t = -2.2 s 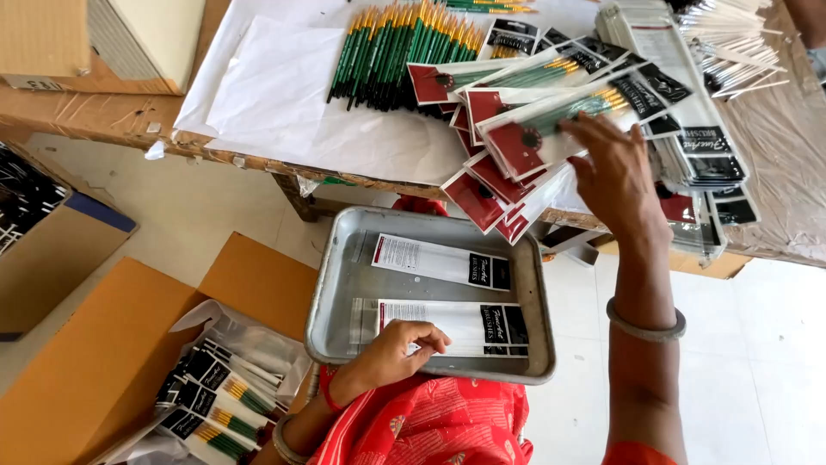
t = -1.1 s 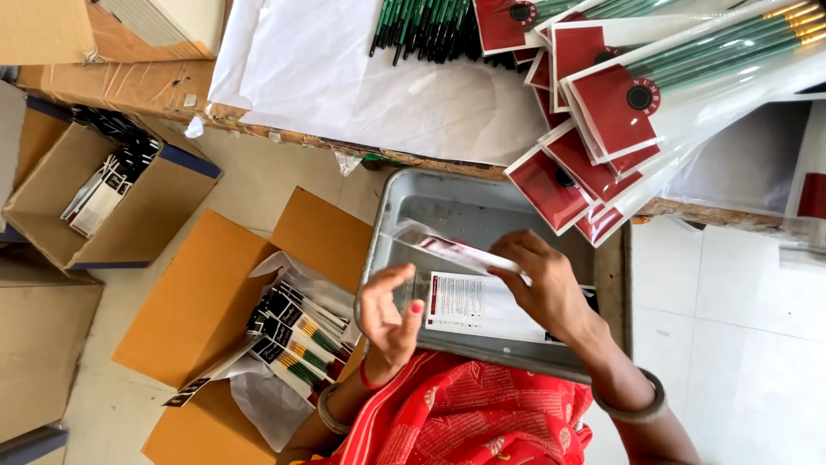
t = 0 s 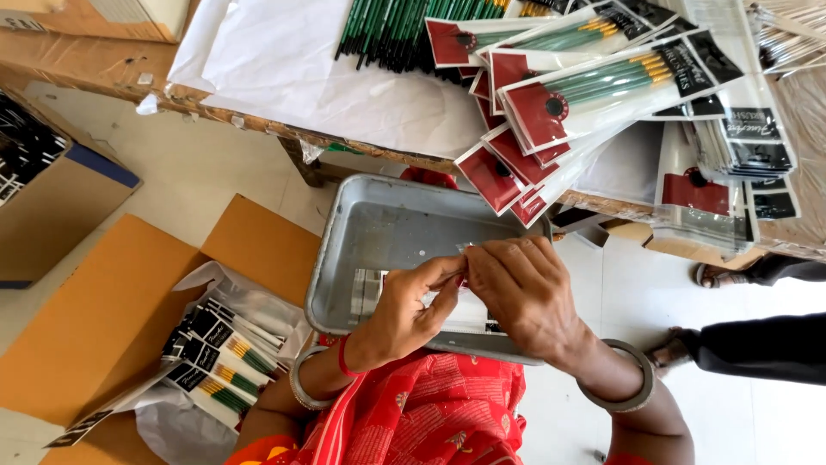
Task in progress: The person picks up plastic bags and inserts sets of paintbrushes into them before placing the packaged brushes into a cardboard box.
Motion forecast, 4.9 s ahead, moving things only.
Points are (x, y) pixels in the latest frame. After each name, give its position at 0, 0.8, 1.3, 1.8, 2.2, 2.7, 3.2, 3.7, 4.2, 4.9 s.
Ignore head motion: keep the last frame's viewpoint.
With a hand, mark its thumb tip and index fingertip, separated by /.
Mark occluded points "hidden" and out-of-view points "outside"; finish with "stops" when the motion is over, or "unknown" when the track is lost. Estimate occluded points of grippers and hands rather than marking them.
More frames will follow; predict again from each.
clear paintbrush packet: (465, 278) (473, 302) (446, 295) (443, 291) (779, 250) (610, 84) stops
clear paintbrush packet: (452, 310) (452, 310) (452, 310) (452, 310) (452, 310) (452, 310) (468, 297) (493, 283) (455, 270) (454, 268)
left hand: (458, 284)/(468, 258) (441, 297)/(454, 276) (431, 271)/(444, 268) (429, 273)/(431, 266) (398, 271)/(402, 273) (380, 272)/(382, 257) (372, 269)/(381, 261) (439, 287)/(432, 226) (452, 252)/(462, 231) (436, 271)/(449, 246)
right hand: (468, 271)/(472, 248) (509, 309)/(508, 305) (505, 272)/(503, 273) (469, 296)/(481, 255) (759, 229)/(778, 219) (506, 277)/(498, 264) (468, 308)/(472, 275) (464, 304)/(465, 287) (463, 257)/(466, 245) (575, 275)/(567, 261)

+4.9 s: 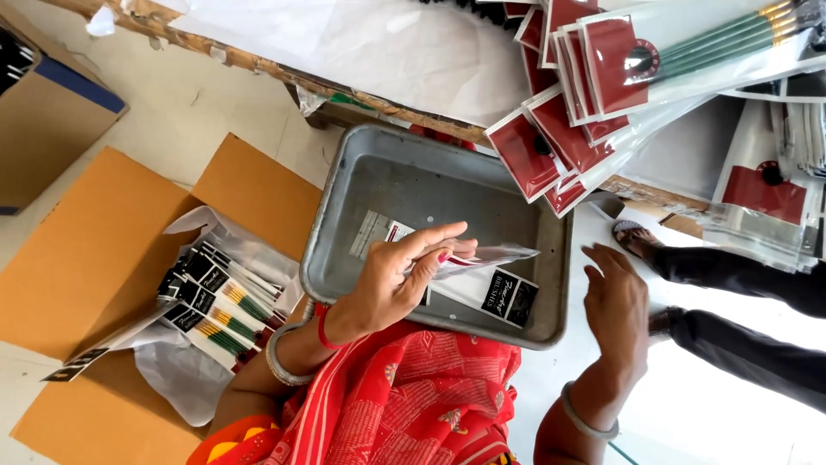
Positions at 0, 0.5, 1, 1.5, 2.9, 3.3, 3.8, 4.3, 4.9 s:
clear paintbrush packet: (471, 260) (464, 277) (453, 265) (444, 270) (742, 31) stops
clear paintbrush packet: (465, 280) (465, 280) (465, 280) (465, 280) (449, 269) (462, 268) (474, 285) (515, 286) (512, 292)
left hand: (444, 254)/(460, 226) (433, 259)/(438, 247) (432, 256)/(429, 246) (404, 244)/(409, 244) (399, 246)/(412, 225) (460, 251)/(469, 228) (477, 260)/(494, 236) (473, 279)/(496, 253) (498, 296)/(518, 283)
right hand: (591, 261)/(585, 246) (500, 257)/(501, 256) (484, 261)/(491, 256) (460, 280)/(442, 258) (434, 276)/(436, 228) (457, 276)/(461, 251) (491, 264)/(500, 237) (607, 235)/(607, 233) (534, 275)/(550, 278)

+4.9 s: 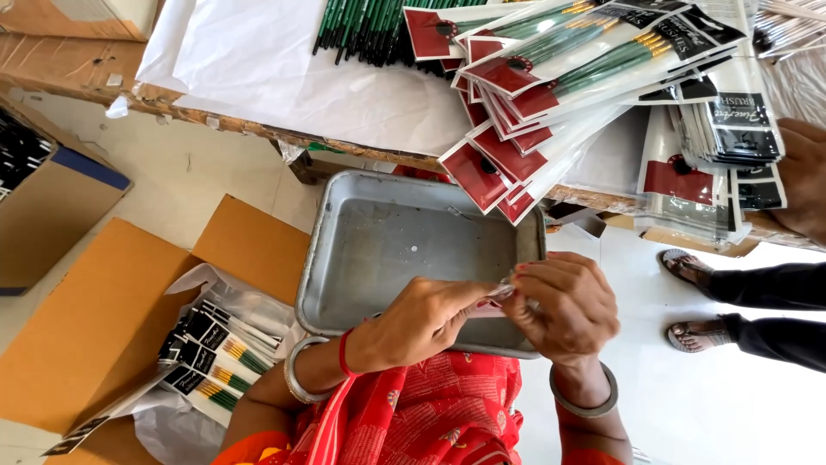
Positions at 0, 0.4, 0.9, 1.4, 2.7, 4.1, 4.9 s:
clear paintbrush packet: (488, 300) (480, 278) (464, 311) (445, 296) (368, 298) (377, 228) (564, 106)
left hand: (479, 307)/(495, 292) (449, 287)/(468, 268) (440, 298)/(445, 290) (418, 289)/(429, 287) (401, 246)/(415, 242) (395, 281)/(408, 225) outside/(498, 14)
right hand: (507, 283)/(521, 284) (573, 265)/(560, 242) (506, 293)/(509, 288) (499, 284)/(494, 287) (400, 357)/(372, 309) (416, 357)/(414, 342) (616, 183)/(610, 155)

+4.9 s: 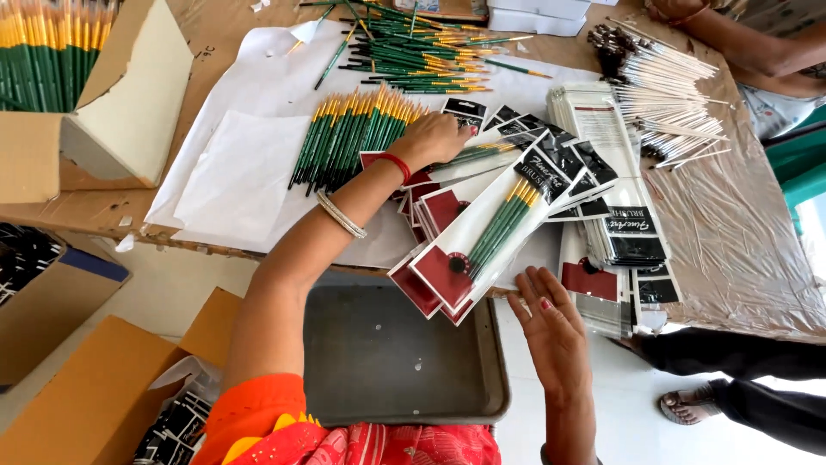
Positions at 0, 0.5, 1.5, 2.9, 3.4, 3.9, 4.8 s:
clear paintbrush packet: (497, 230) (497, 230) (519, 247) hidden hidden hidden hidden
stack of paintbrush packets: (497, 200) (497, 200) (503, 220) (402, 323) (362, 327) (382, 354) (476, 346)
left hand: (472, 130)/(446, 142) (469, 135)/(440, 147) (506, 186)/(463, 125) unknown
right hand: (546, 302)/(544, 270) (538, 256)/(516, 242) (522, 243)/(516, 231) (414, 407)/(421, 360) (387, 396)/(406, 335) (403, 408)/(413, 376) (529, 369)/(508, 390)

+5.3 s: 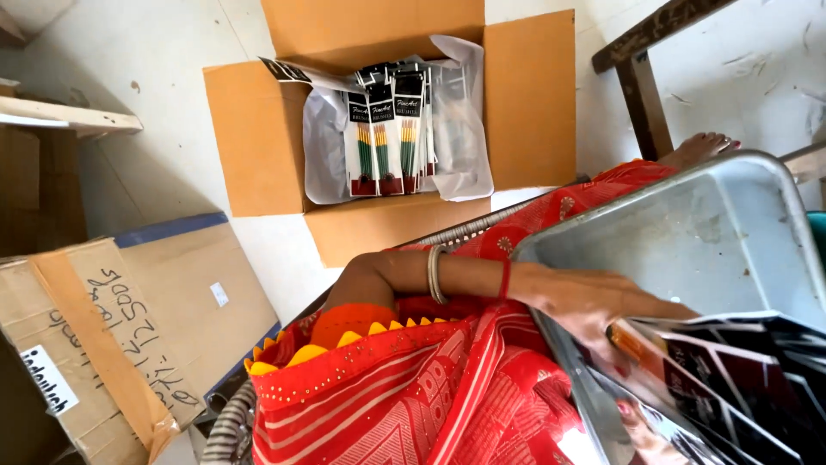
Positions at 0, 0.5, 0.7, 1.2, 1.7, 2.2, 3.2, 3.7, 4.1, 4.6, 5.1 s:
stack of paintbrush packets: (723, 387) (404, 192) (372, 127) (433, 132) (730, 60) stops
left hand: (608, 383)/(698, 325) (407, 133)/(412, 72) (380, 153)/(361, 115) (472, 199)/(475, 179) (573, 80)/(580, 69) outside outside outside outside outside outside
right hand: (653, 383)/(612, 398) (434, 184)/(477, 102) (414, 177)/(468, 97) (586, 378)/(603, 348) (575, 378)/(592, 350) outside outside outside outside outside outside

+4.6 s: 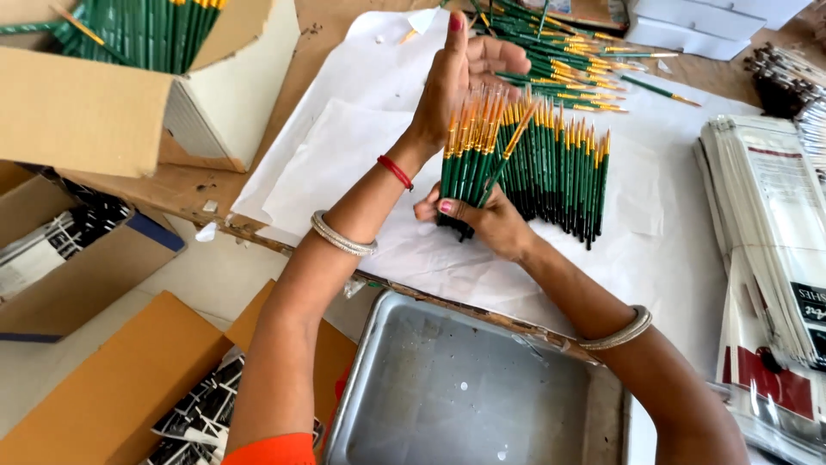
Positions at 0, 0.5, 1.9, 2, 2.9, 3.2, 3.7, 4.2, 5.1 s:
bunch of green paintbrushes: (475, 165) (496, 153) (499, 159) (500, 159) (498, 157) (500, 157) (502, 150) (440, 196) (508, 142)
single green paintbrush: hidden hidden hidden hidden hidden hidden (469, 134) (342, 14) hidden
left hand: (450, 21)/(517, 60) (508, 143)/(511, 142) (501, 142)/(502, 143) (501, 141)/(503, 142) (496, 131)/(504, 131) (499, 136)/(501, 134) (482, 128)/(486, 115) outside (505, 100)/(501, 116)
right hand: (445, 197)/(434, 191) (456, 198)/(448, 178) (456, 198)/(454, 179) (456, 198)/(453, 179) (455, 198)/(453, 175) (455, 197)/(452, 176) (458, 193)/(457, 172) (453, 208)/(439, 194) (464, 176)/(459, 161)

